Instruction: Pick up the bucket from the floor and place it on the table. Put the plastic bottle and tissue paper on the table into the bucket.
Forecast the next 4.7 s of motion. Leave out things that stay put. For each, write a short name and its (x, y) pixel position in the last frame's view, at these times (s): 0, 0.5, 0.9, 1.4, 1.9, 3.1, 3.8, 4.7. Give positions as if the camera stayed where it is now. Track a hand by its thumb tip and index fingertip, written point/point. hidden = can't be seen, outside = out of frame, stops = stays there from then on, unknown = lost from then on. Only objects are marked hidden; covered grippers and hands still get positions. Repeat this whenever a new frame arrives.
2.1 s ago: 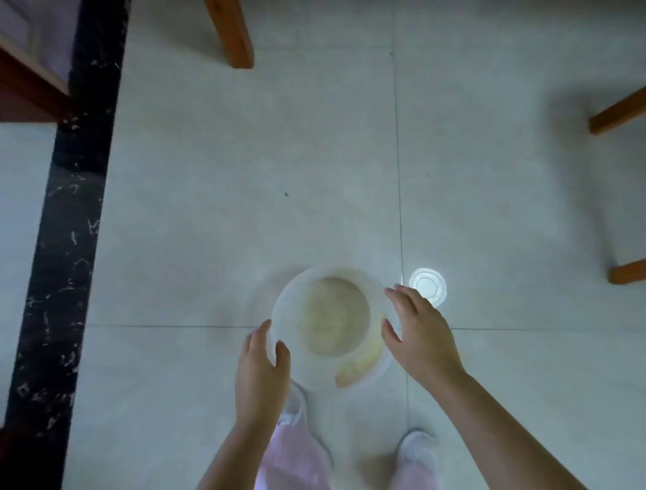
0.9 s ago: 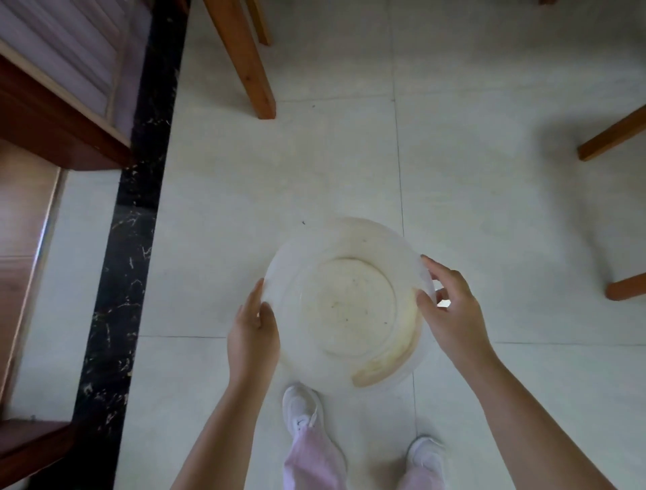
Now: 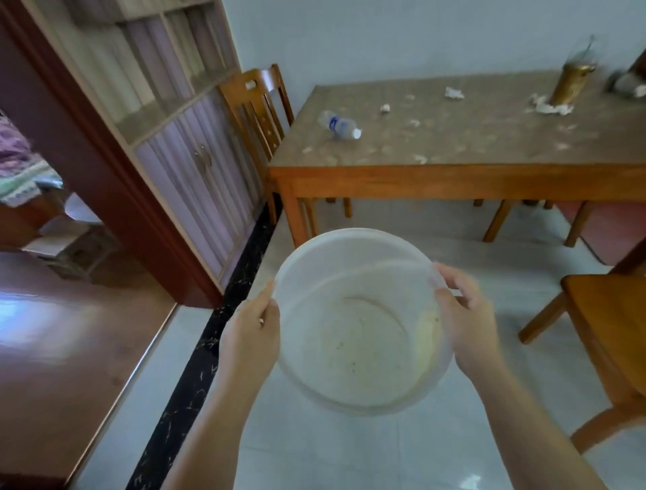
translucent plastic bucket: (361, 321) (316, 234) (240, 172) (263, 141) (306, 92) (291, 77) (292, 63) (291, 67)
clear bottle with blue label: (339, 125) (339, 125) (339, 125) (339, 125) (339, 125) (339, 125) (340, 118) (328, 49)
left hand: (268, 299)/(275, 270) (203, 209)/(223, 176) (153, 149)/(155, 116) (202, 131)/(205, 101) (257, 82)/(258, 68) (261, 59)/(261, 51) (269, 52)/(269, 41) (268, 52)/(265, 47)
right hand: (432, 281)/(426, 263) (407, 164)/(396, 144) (329, 119)/(318, 93) (323, 101)/(319, 84) (347, 64)/(345, 52) (327, 74)/(324, 71) (344, 135)/(353, 129) (344, 73)/(349, 61)

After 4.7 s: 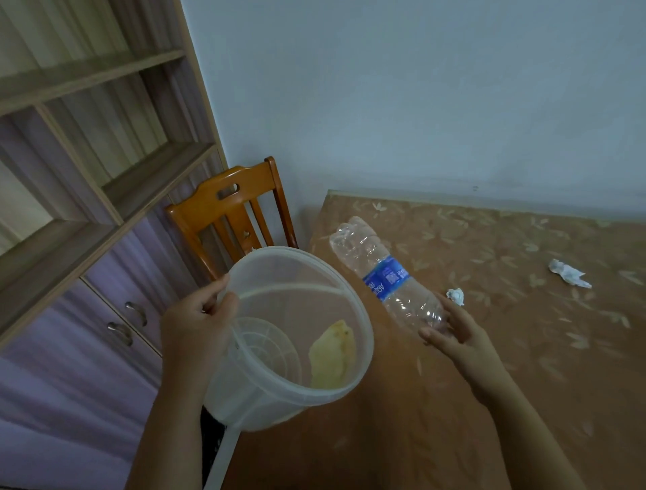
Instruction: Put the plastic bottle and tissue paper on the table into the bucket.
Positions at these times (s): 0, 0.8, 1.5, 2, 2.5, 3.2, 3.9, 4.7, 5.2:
translucent plastic bucket: (290, 336) (337, 334) (307, 341) (365, 332) (459, 304) (412, 266) (412, 256) (439, 282) (491, 305)
clear bottle with blue label: (387, 279) (366, 324) (334, 341) (404, 332) (507, 293) (439, 256) (433, 245) (467, 269) (541, 293)
small crumpled tissue ball: (455, 296) (455, 296) (455, 296) (455, 296) (455, 296) (455, 296) (455, 300) (529, 278) (567, 296)
left hand: (231, 294)/(228, 269) (271, 292)/(267, 262) (231, 301)/(236, 279) (294, 290)/(301, 272) (393, 277)/(391, 256) (362, 239)/(351, 225) (359, 242)/(371, 219) (388, 254)/(374, 238) (428, 269)/(422, 252)
right hand: (418, 333)/(426, 293) (395, 303)/(409, 282) (392, 325)/(387, 314) (453, 323)/(446, 307) (524, 279)/(513, 266) (473, 277)/(469, 268) (454, 305)/(452, 294) (525, 283)/(531, 278) (564, 309)/(572, 290)

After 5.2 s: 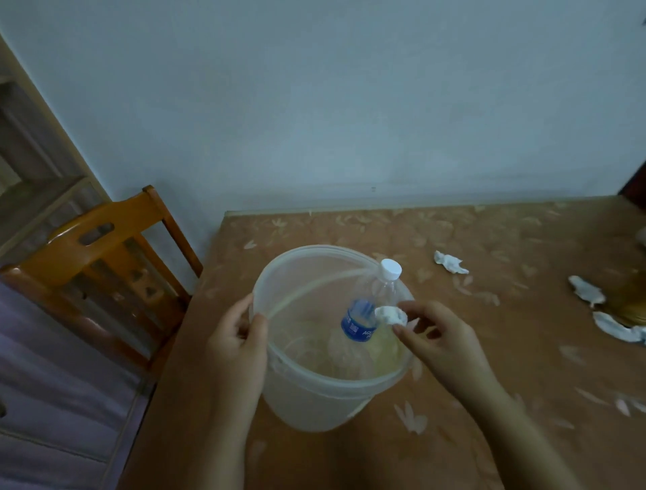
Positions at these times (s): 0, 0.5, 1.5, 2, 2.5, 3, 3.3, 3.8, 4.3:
translucent plastic bucket: (330, 335) (425, 365) outside (631, 349) (556, 293) (498, 265) (476, 263) (451, 258) (457, 267)
clear bottle with blue label: (361, 320) (469, 356) outside outside (573, 277) (505, 252) (484, 249) (459, 246) (465, 253)
small crumpled tissue ball: (391, 315) hidden hidden outside (589, 317) (521, 279) (501, 275) (476, 272) (483, 280)
left hand: (259, 311)/(256, 292) (343, 316)/(347, 297) outside (538, 314)/(546, 294) (495, 274)/(508, 252) (452, 252)/(457, 235) (432, 254)/(434, 239) (410, 255)/(414, 240) (413, 261)/(412, 248)
right hand: (391, 328)/(392, 309) (535, 372)/(537, 361) outside outside (608, 284)/(600, 271) (505, 274)/(501, 272) (477, 268)/(473, 264) (451, 270)/(453, 253) (463, 278)/(459, 278)

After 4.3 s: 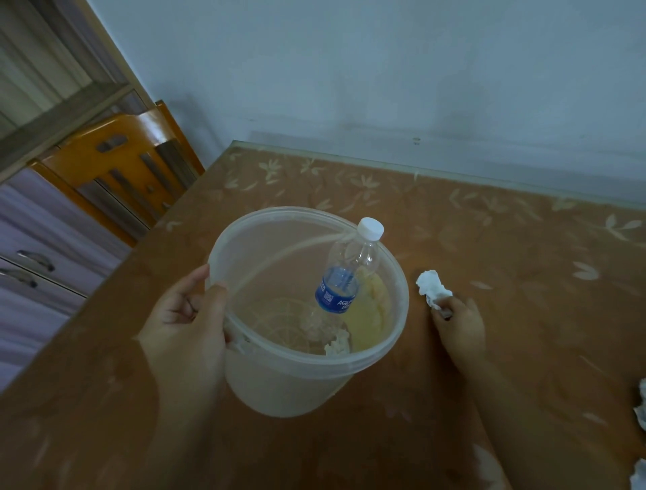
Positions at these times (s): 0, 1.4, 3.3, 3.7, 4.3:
translucent plastic bucket: (305, 308) outside hidden hidden outside
clear bottle with blue label: (338, 290) outside hidden hidden outside
crumpled white tissue: (434, 290) outside hidden hidden hidden
long twisted white tissue: (639, 475) (639, 475) outside outside outside
left hand: (212, 281)/(205, 263) (203, 463)/(204, 420) unknown
right hand: (436, 306)/(436, 303) outside outside outside unknown

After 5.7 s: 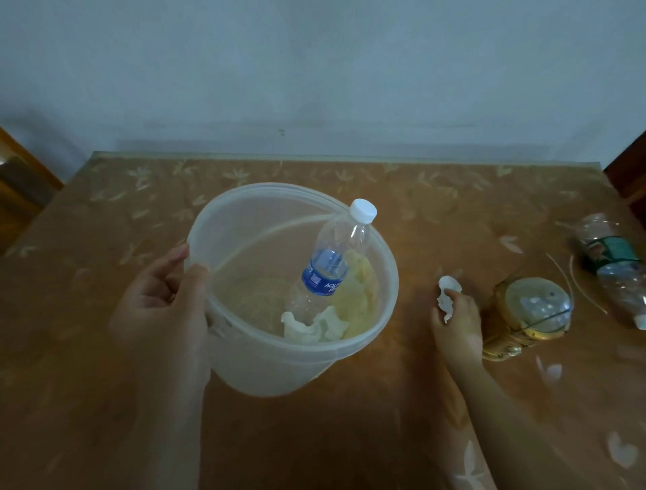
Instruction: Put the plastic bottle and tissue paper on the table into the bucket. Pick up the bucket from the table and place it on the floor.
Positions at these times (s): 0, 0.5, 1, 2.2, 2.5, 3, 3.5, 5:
translucent plastic bucket: hidden hidden (293, 303) (256, 477) outside outside outside hidden
clear bottle with blue label: hidden hidden (329, 286) (302, 449) outside outside outside hidden
long twisted white tissue: hidden hidden (317, 341) outside outside outside outside hidden
crumpled white tissue: (447, 296) (439, 295) (431, 330) (387, 415) hidden hidden hidden hidden
right hand: (435, 309)/(445, 290) (427, 315)/(439, 293) (429, 344)/(428, 333) (398, 435)/(405, 452) (376, 484)/outside outside outside unknown

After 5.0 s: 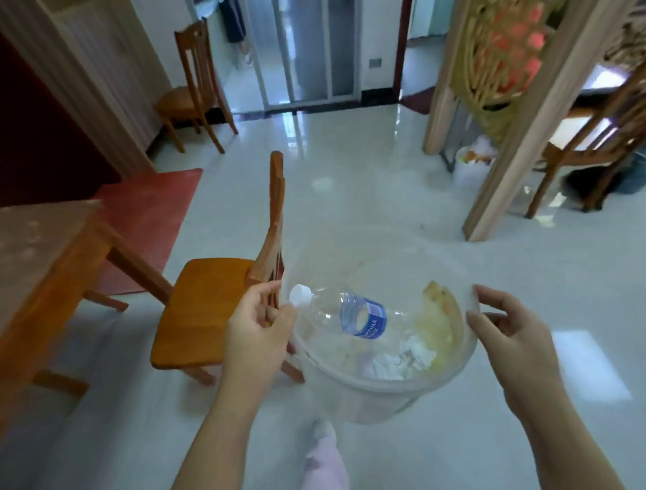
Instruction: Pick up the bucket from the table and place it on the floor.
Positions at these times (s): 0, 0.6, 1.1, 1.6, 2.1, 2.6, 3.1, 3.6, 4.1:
translucent plastic bucket: (378, 321) (465, 156) (420, 88) (347, 70) (247, 57) (172, 66) (101, 69) outside outside
clear bottle with blue label: (361, 317) (457, 155) (414, 90) (344, 71) (244, 60) (172, 69) (100, 70) outside outside
long twisted white tissue: (385, 367) (469, 182) (427, 106) (359, 82) (260, 67) (187, 73) (119, 72) (21, 87) outside
crumpled white tissue: (417, 354) (494, 174) (443, 96) (367, 72) (266, 58) (191, 65) (119, 65) (22, 80) outside
left hand: (293, 300)/(288, 284) (405, 146)/(407, 133) (376, 92)/(375, 79) (311, 85)/(309, 68) (219, 68)/(212, 61) (150, 72)/(141, 68) (85, 80)/(74, 72) outside outside
right hand: (464, 311)/(467, 291) (531, 158)/(537, 140) (461, 78)/(460, 68) (374, 60)/(370, 50) (270, 46)/(264, 37) (189, 57)/(181, 50) (112, 61)/(101, 50) (10, 71)/outside outside

